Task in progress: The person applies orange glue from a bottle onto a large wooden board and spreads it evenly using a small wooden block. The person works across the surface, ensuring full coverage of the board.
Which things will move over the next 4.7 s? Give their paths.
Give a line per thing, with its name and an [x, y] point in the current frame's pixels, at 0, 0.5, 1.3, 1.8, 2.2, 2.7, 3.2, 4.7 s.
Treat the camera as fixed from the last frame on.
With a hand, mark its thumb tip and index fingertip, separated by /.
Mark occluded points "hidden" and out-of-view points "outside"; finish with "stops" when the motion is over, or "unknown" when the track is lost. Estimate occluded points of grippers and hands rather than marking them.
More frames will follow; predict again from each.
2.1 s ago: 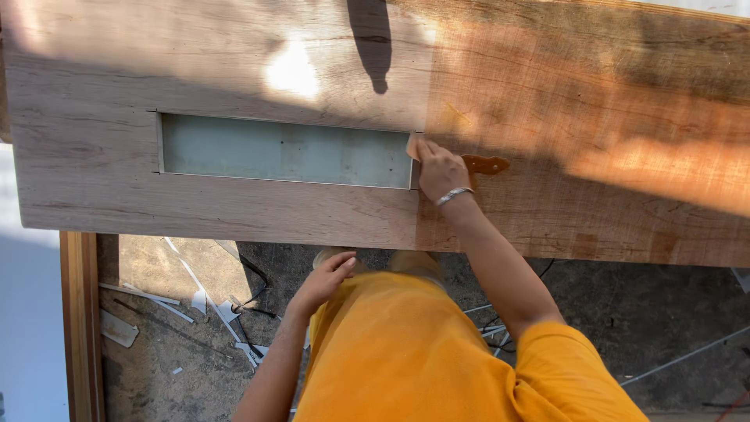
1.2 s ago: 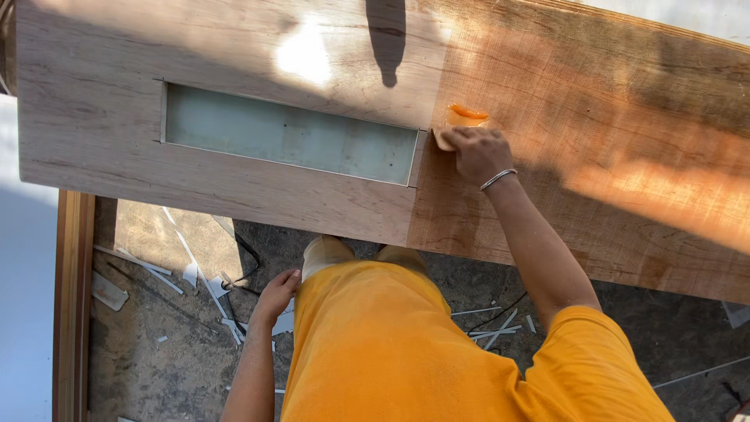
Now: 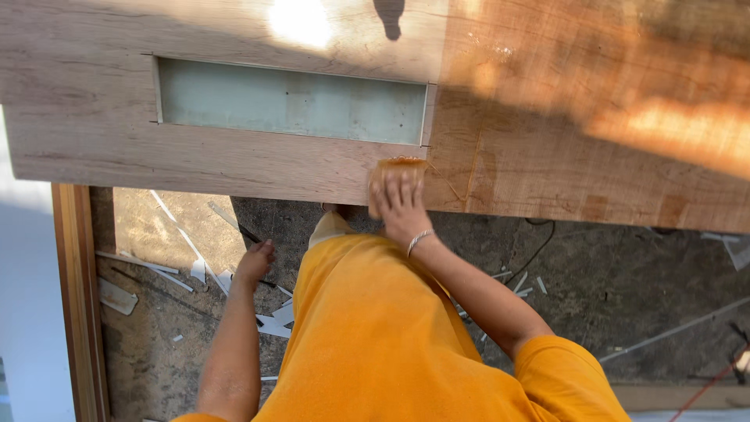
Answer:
small wooden spreader block: [396, 176] [499, 59] [401, 171] [397, 222] [367, 176] [358, 223] [326, 168] [236, 165]
left hand: [275, 240]/[268, 244] [321, 303]/[324, 304] [267, 259]/[267, 261] [276, 290]/[275, 294] [251, 271]/[254, 274] [283, 290]/[284, 292] [223, 285]/[230, 285] [202, 283]/[209, 285]
right hand: [393, 205]/[375, 182] [514, 83]/[495, 65] [412, 189]/[397, 169] [410, 226]/[391, 212] [378, 193]/[358, 171] [371, 224]/[354, 212] [338, 184]/[318, 167] [254, 185]/[231, 160]

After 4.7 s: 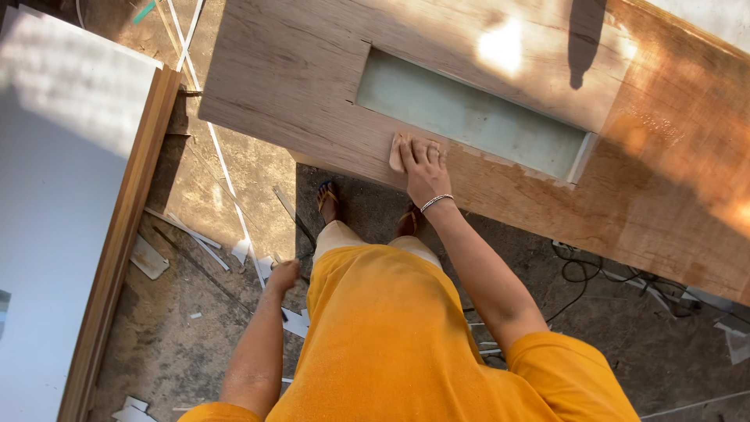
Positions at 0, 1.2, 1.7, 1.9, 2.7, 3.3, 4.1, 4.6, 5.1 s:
small wooden spreader block: [407, 152] [434, 168] [427, 179] [420, 149] [381, 139] [349, 162] [323, 179] [386, 128] [323, 115]
left hand: [300, 258]/[299, 262] [275, 218]/[273, 221] [299, 235]/[294, 238] [304, 236]/[299, 238] [253, 220]/[252, 222] [236, 205]/[241, 213] unknown
right hand: [416, 174]/[404, 146] [444, 187]/[430, 168] [445, 199]/[426, 180] [424, 170]/[415, 145] [383, 157]/[378, 134] [365, 177]/[349, 159] [341, 191]/[324, 173] [390, 147]/[379, 124] [336, 144]/[320, 107]

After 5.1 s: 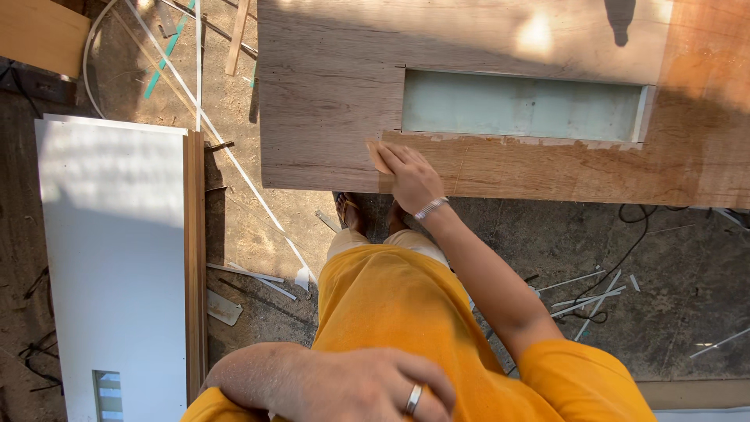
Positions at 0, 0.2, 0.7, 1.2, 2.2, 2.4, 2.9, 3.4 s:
small wooden spreader block: [381, 157] [352, 169] [351, 215] [341, 148] [469, 151] [435, 202] [520, 182] [444, 159]
left hand: outside [413, 419]/[449, 414] [307, 270]/[306, 287] [281, 275]/[289, 279] [280, 174]/[260, 163] [297, 186]/[274, 186] [374, 259]/[368, 261] [337, 307]/[338, 309]
right hand: [399, 180]/[377, 151] [354, 181]/[341, 149] [372, 220]/[351, 204] [351, 169]/[338, 153] [477, 176]/[464, 150] [449, 213]/[432, 191] [535, 201]/[515, 181] [459, 171]/[459, 146]

